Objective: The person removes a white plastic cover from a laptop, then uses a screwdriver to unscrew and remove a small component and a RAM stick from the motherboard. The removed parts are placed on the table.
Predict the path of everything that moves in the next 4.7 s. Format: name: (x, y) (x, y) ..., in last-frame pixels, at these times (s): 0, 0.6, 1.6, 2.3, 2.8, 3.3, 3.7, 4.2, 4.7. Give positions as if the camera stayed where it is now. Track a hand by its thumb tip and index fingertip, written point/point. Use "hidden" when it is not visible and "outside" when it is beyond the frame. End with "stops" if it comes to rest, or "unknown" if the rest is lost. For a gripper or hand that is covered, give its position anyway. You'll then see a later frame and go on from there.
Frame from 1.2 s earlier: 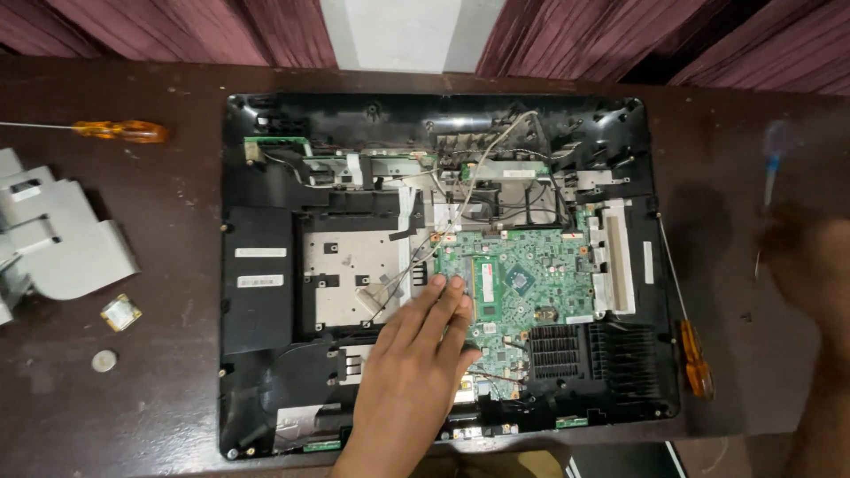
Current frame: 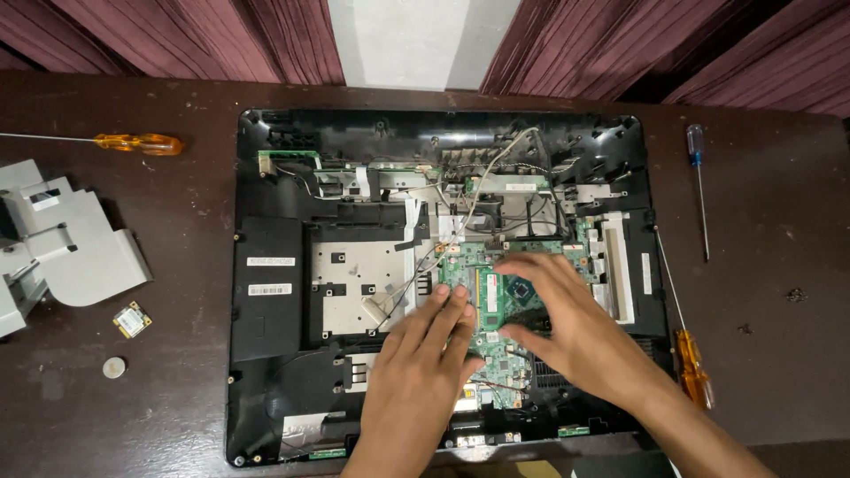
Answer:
right hand: (497, 333)/(492, 272) (504, 335)/(497, 275) (506, 328)/(524, 302) (510, 330)/(523, 296) (507, 336)/(522, 296) (509, 339)/(525, 291) (507, 327)/(531, 301) (508, 323)/(502, 302) (499, 340)/(500, 283)

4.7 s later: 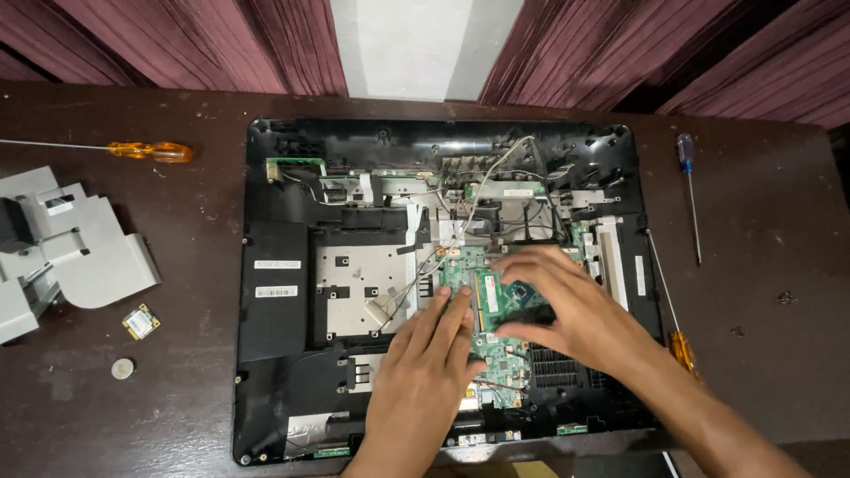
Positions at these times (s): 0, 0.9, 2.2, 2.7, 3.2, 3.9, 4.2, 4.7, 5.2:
green RAM stick: (491, 300) (501, 303) (249, 349) (74, 370) (78, 364) stops
left hand: (486, 369)/(467, 316) (481, 373)/(464, 320) (487, 377)/(474, 351) unknown
right hand: (499, 341)/(499, 285) (503, 341)/(517, 293) (245, 371)/(225, 340) (36, 365)/(45, 373) outside (552, 449)/(567, 416) (559, 436)/(559, 411) (550, 437)/(556, 409) (535, 445)/(551, 407)

